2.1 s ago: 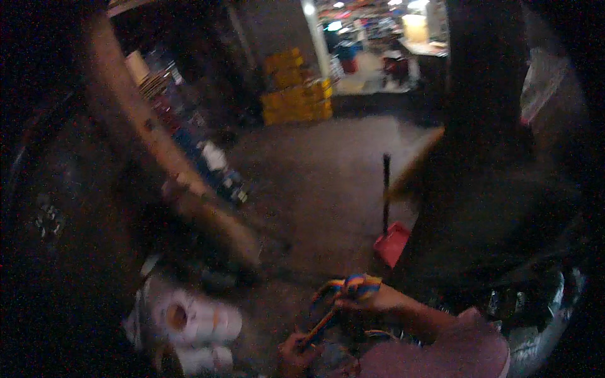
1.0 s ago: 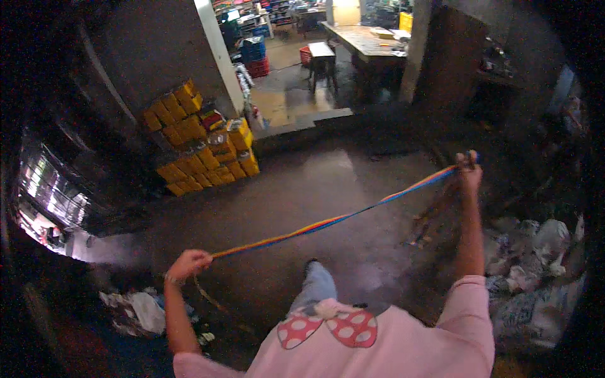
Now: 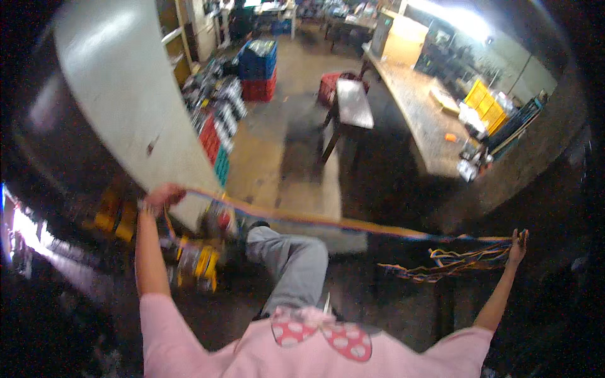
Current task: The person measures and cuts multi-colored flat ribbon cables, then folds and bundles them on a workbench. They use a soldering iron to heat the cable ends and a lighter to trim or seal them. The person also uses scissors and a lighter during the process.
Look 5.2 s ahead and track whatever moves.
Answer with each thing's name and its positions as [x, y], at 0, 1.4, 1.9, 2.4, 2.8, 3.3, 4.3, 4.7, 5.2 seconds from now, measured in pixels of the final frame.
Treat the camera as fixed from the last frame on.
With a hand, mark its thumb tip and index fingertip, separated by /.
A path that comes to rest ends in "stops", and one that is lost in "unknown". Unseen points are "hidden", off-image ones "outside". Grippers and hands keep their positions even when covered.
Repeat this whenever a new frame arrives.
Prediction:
long rainbow-striped ribbon bundle: [388, 232] [300, 44] [325, 29] [327, 27] [330, 26] [373, 16] [394, 26] [390, 34] [392, 33]
left hand: [187, 191]/[186, 198] [263, 59]/[262, 63] [293, 22]/[292, 25] [304, 7]/[304, 9] [306, 8]/[307, 9] [329, 9]/[330, 10] [363, 25]/[363, 27] [360, 28]/[361, 30] [348, 40]/[348, 42]
right hand: [515, 233]/[522, 230] [299, 35]/[299, 35] [332, 17]/[333, 18] [340, 33]/[341, 34] [353, 44]/[355, 45] [380, 9]/[382, 10] [404, 13]/[407, 13] [391, 32]/[394, 33] [374, 41]/[374, 42]

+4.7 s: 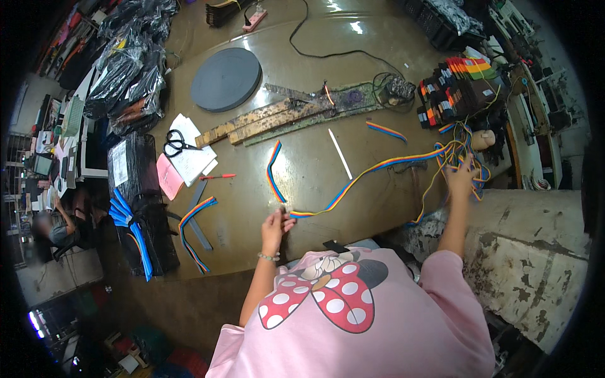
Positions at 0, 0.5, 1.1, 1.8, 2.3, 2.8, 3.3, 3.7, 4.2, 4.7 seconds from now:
long rainbow-striped ribbon bundle: [440, 154] [450, 162] [450, 162] [423, 159] [433, 153] [462, 153] [446, 154] stops
left hand: [276, 211]/[283, 212] [252, 281]/[255, 283] [271, 285]/[272, 285] [299, 227]/[298, 226] [289, 209]/[285, 207] [265, 282]/[263, 275] [322, 163]/[320, 155] [324, 115]/[322, 113] [321, 94]/[319, 97] [321, 96]/[319, 99]
right hand: [447, 169]/[462, 168] [346, 266]/[346, 266] [359, 272]/[359, 269] [310, 221]/[310, 214] [270, 176]/[276, 166] [436, 157]/[443, 153] [340, 168]/[334, 159] [335, 114]/[337, 115] [330, 92]/[331, 97] [328, 94]/[331, 100]

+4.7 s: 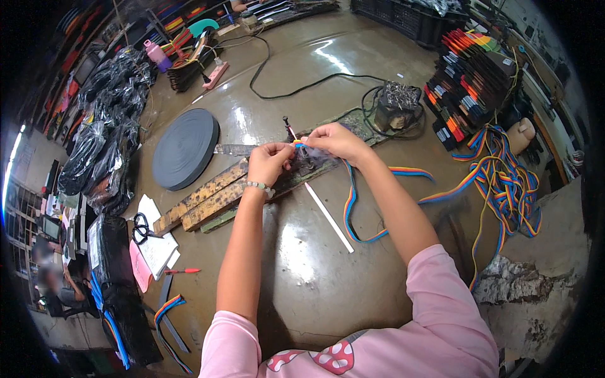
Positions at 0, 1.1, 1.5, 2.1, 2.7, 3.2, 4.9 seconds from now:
long rainbow-striped ribbon bundle: [487, 178] [489, 175] [495, 187] [495, 187] [445, 190] [490, 194] [483, 188]
short rainbow-striped ribbon piece: hidden hidden hidden [461, 162] [272, 260] [269, 252] [232, 246]
left hand: [292, 144]/[293, 151] [283, 152]/[279, 159] [330, 188]/[325, 188] [448, 166]/[447, 158] [243, 287]/[242, 275] [280, 253]/[263, 239] [190, 243]/[200, 250]
right hand: [303, 140]/[309, 148] [305, 142]/[312, 145] [582, 234]/[582, 205] unknown

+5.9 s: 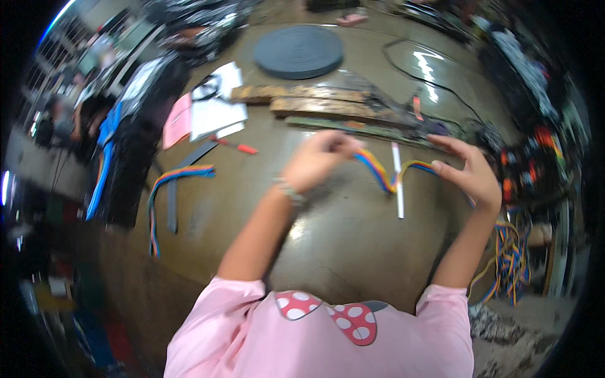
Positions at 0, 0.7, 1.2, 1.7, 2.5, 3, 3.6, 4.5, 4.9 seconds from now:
long rainbow-striped ribbon bundle: [506, 246] [496, 224] [501, 234] [507, 243] [507, 222] [514, 228] [527, 243] [519, 238] [519, 239]
short rainbow-striped ribbon piece: [367, 161] [302, 167] [291, 169] [310, 179] [325, 185] [330, 185] [528, 198] [390, 93] [391, 92]
left hand: [356, 147]/[353, 151] [329, 161]/[320, 141] [341, 184]/[340, 165] [355, 168]/[357, 163] [318, 176]/[324, 168] [318, 190]/[318, 178] [542, 176]/[534, 172] [347, 75]/[334, 79] [348, 76]/[334, 84]
right hand: [434, 169]/[432, 140] [529, 155]/[527, 149] unknown

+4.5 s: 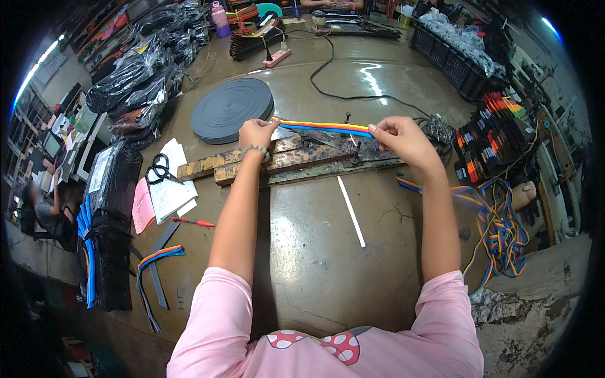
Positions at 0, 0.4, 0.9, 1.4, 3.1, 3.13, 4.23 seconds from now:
short rainbow-striped ribbon piece: [321, 128] [323, 126] [318, 132] [315, 133] [312, 156] stops
left hand: [279, 121]/[269, 128] [281, 122]/[271, 132] [279, 123]/[271, 132] [278, 123]/[269, 133] [340, 134]/[338, 136] stops
right hand: [370, 129]/[374, 139] [371, 123]/[377, 135] [367, 143]/[370, 151] [364, 148]/[369, 154] [357, 133]/[355, 139] stops

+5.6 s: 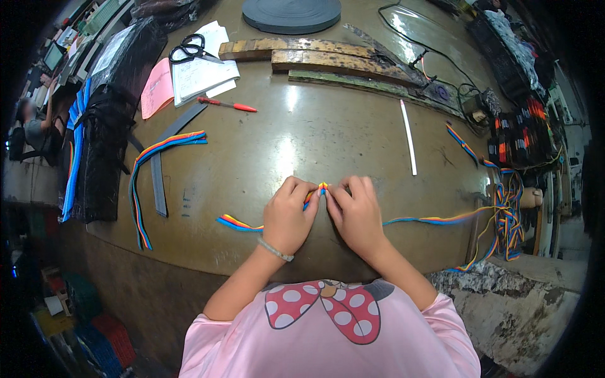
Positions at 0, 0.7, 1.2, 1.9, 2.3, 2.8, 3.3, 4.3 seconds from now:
long rainbow-striped ribbon bundle: [496, 210] [497, 211] [510, 215] [519, 197] [516, 196] [513, 194] [513, 198] hidden
short rainbow-striped ribbon piece: [265, 226] [265, 224] [283, 189] [324, 24] [322, 36] [322, 38] [323, 38] [159, 149]
left hand: [316, 194]/[313, 189] [316, 193]/[313, 188] [331, 176]/[328, 166] [342, 21]/[335, 22] [337, 32]/[329, 37] [335, 34]/[328, 39] [336, 33]/[330, 39] [131, 161]/[125, 159]
right hand: [333, 200]/[334, 192] [342, 204]/[325, 182] [351, 183]/[347, 173] [453, 68]/[451, 81] [437, 75]/[438, 89] [427, 87]/[429, 99] [426, 88]/[427, 99] unknown

